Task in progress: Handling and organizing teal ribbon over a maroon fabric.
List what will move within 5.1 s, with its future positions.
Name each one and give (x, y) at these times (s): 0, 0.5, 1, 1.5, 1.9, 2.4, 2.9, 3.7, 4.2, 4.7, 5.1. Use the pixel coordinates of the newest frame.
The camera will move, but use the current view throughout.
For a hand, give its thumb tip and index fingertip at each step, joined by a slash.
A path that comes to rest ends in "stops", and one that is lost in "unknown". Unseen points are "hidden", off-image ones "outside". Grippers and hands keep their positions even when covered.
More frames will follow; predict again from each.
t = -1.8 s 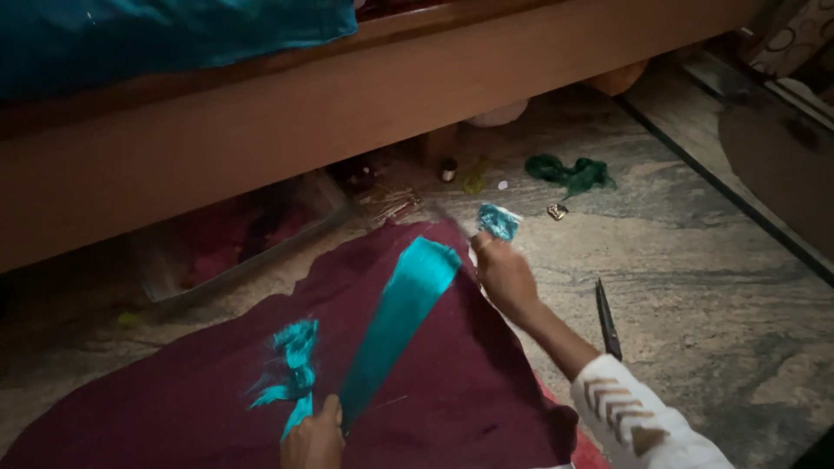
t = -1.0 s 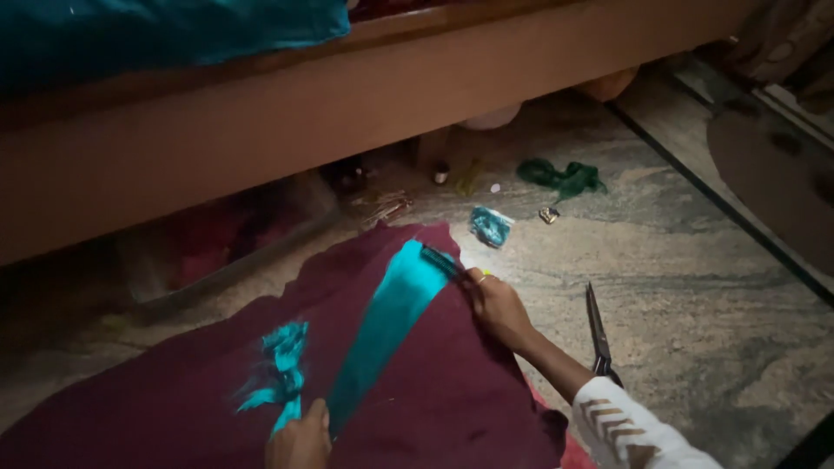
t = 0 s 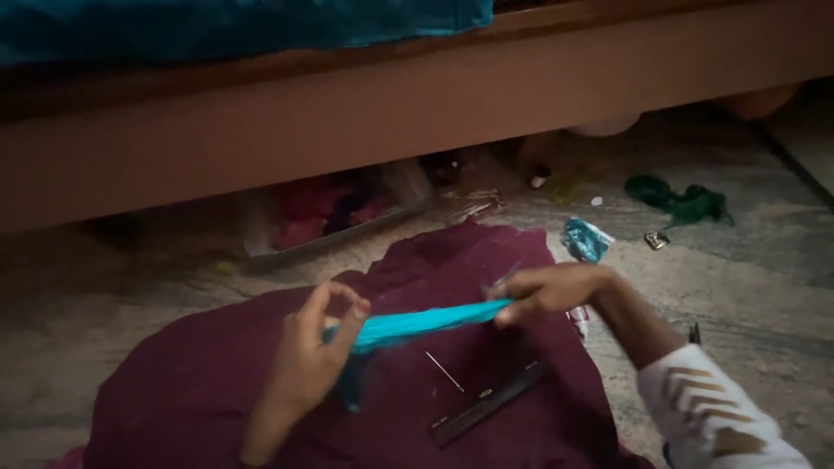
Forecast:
teal silky thread bundle (ribbon): (410, 324) (416, 365) (373, 315) (438, 327) (440, 323) (459, 333) (458, 324) (443, 338) (432, 334) (437, 337) (440, 340)
black comb: (487, 403) (487, 403) (487, 403) (474, 400) (541, 277) (531, 276) (538, 284) (552, 272) (539, 262) (571, 240) (568, 252)
left hand: (368, 310)/(360, 305) (404, 291)/(416, 312) (266, 275)/(265, 284) (362, 308)/(374, 322) (375, 318)/(387, 333) (398, 327)/(415, 330) (385, 332)/(397, 329) (380, 354)/(383, 358) (378, 352)/(380, 352) (378, 353)/(380, 357) (387, 359)/(388, 363)
right hand: (500, 319)/(498, 325) (421, 261)/(407, 234) (492, 313)/(484, 319) (497, 395)/(486, 381) (550, 297)/(550, 287) (528, 293)/(529, 294) (553, 281)/(553, 283) (554, 288)/(548, 271) (556, 263)/(552, 253) (571, 253)/(573, 247) (564, 269)/(568, 261)

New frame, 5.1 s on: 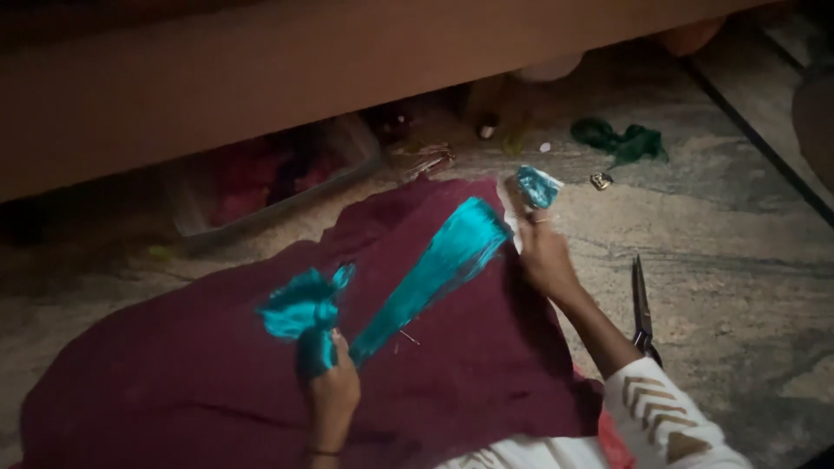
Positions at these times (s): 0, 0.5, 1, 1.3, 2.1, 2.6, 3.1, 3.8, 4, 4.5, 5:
black comb: (519, 208) (508, 231) (502, 232) (500, 225) (464, 256) (468, 219) (536, 174) (523, 183) (463, 235) (508, 216) (517, 180)
right hand: (517, 226)/(521, 218) (509, 253)/(501, 242) (519, 269)/(506, 250) (510, 246)/(505, 248) (508, 254)/(499, 244) (496, 245)/(482, 222) (535, 207)/(533, 204) (521, 215)/(520, 203) (501, 244)/(489, 228) (520, 230)/(509, 216) (527, 220)/(523, 210)

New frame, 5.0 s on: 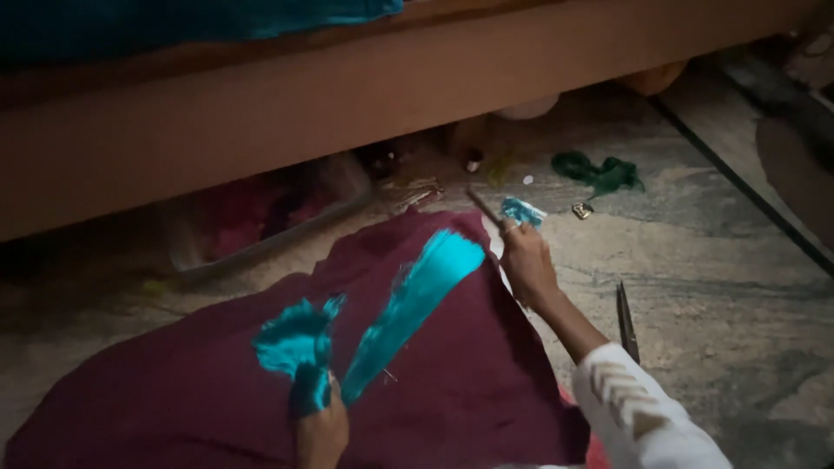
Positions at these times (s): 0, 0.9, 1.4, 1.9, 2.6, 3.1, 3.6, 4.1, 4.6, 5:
teal silky thread bundle (ribbon): (380, 341) (375, 346) (367, 351) (365, 348) (367, 355) (369, 362) (365, 351) (329, 327) (365, 379) (266, 324)
black comb: (489, 212) (407, 318) (412, 281) (445, 242) (437, 272) (490, 229) (493, 240) outside hidden hidden
left hand: (334, 382)/(332, 376) (335, 389)/(331, 373) (322, 383)/(326, 383) (323, 389)/(323, 381) (318, 384)/(320, 382) (320, 387)/(324, 389) (288, 375)/(306, 383) (244, 254)/(269, 285) (256, 294)/(358, 264) (108, 153)/(252, 126)
right hand: (501, 249)/(496, 240) (448, 323)/(417, 307) (460, 290)/(424, 275) (469, 272)/(445, 262) (474, 274)/(450, 254) (499, 253)/(495, 234) (509, 268)/(509, 262) (332, 360)/(318, 307) (348, 330)/(350, 352) (375, 426)/(364, 422)

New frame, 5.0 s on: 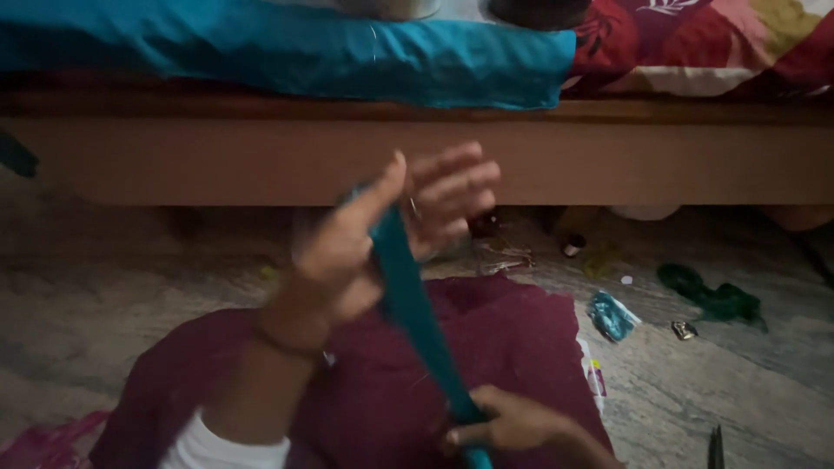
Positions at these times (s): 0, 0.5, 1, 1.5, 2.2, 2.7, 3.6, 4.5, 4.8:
teal silky thread bundle (ribbon): (410, 306) (376, 212) (393, 236) (394, 251) (389, 229) (359, 274) (316, 278) (429, 336) (416, 328)
left hand: (397, 156)/(476, 159) (444, 203)/(486, 199) (437, 174)/(485, 183) (418, 170)/(452, 173) (409, 175)/(437, 190) (372, 185)/(422, 227) (327, 211)/(360, 211) (472, 293)/(472, 305) (451, 270)/(465, 293)
right hand: (453, 434)/(440, 429) (445, 256)/(436, 240) (444, 262)/(448, 256) (448, 264)/(439, 265) (459, 281)/(445, 287) outside/(452, 457) (473, 351)/(464, 356) (516, 355)/(504, 332) (471, 354)/(453, 358)

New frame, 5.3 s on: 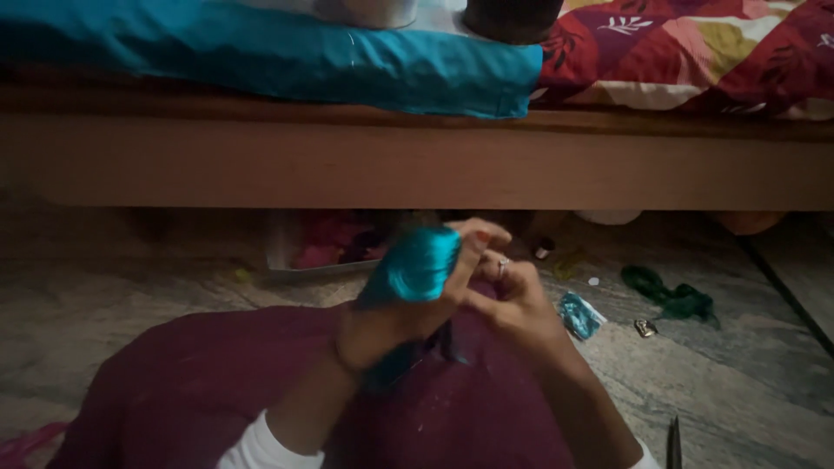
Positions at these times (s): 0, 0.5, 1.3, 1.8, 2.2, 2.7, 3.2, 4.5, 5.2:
teal silky thread bundle (ribbon): (414, 271) (411, 226) (407, 237) (388, 248) (415, 268) (387, 258) (409, 263) (435, 307) (402, 295)
left hand: (480, 229)/(500, 235) (472, 171)/(503, 195) (445, 188)/(474, 177) (388, 168)/(443, 209) (477, 250)/(491, 232) (354, 182)/(408, 172) (480, 234)/(496, 189) (479, 264)/(470, 262) (424, 234)/(442, 248)
right hand: (454, 296)/(446, 283) (476, 268)/(470, 245) (477, 273)/(468, 272) (513, 432)/(480, 413) (479, 306)/(469, 275) (488, 330)/(478, 317) (470, 279)/(447, 258) (519, 324)/(504, 298) (464, 326)/(450, 333)

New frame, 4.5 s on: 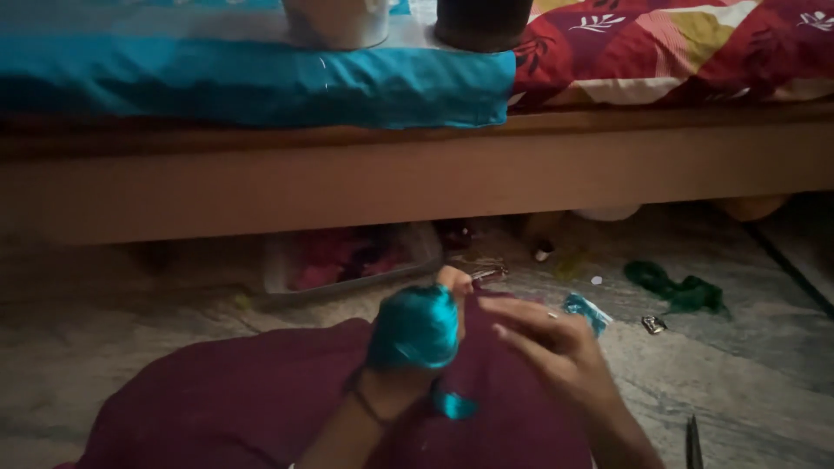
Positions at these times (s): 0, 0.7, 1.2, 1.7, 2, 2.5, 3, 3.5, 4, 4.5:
teal silky thread bundle (ribbon): (414, 330) (381, 319) (383, 310) (382, 311) (383, 312) (385, 309) (392, 312) (402, 329) (402, 316) (368, 314)
left hand: (455, 283)/(447, 281) (397, 257)/(419, 268) (397, 259)/(434, 276) (398, 263)/(435, 276) (395, 263)/(431, 263) (426, 269)/(440, 266) (429, 266)/(463, 259) (408, 255)/(446, 260) (402, 253)/(428, 239) (391, 255)/(424, 261)
right hand: (504, 338)/(487, 312) (448, 345)/(436, 352) (464, 337)/(453, 338) (463, 338)/(454, 330) (462, 341)/(453, 333) (473, 336)/(471, 318) (429, 322)/(431, 294) (428, 330)/(421, 322) (442, 317)/(433, 311) (436, 329)/(434, 327)

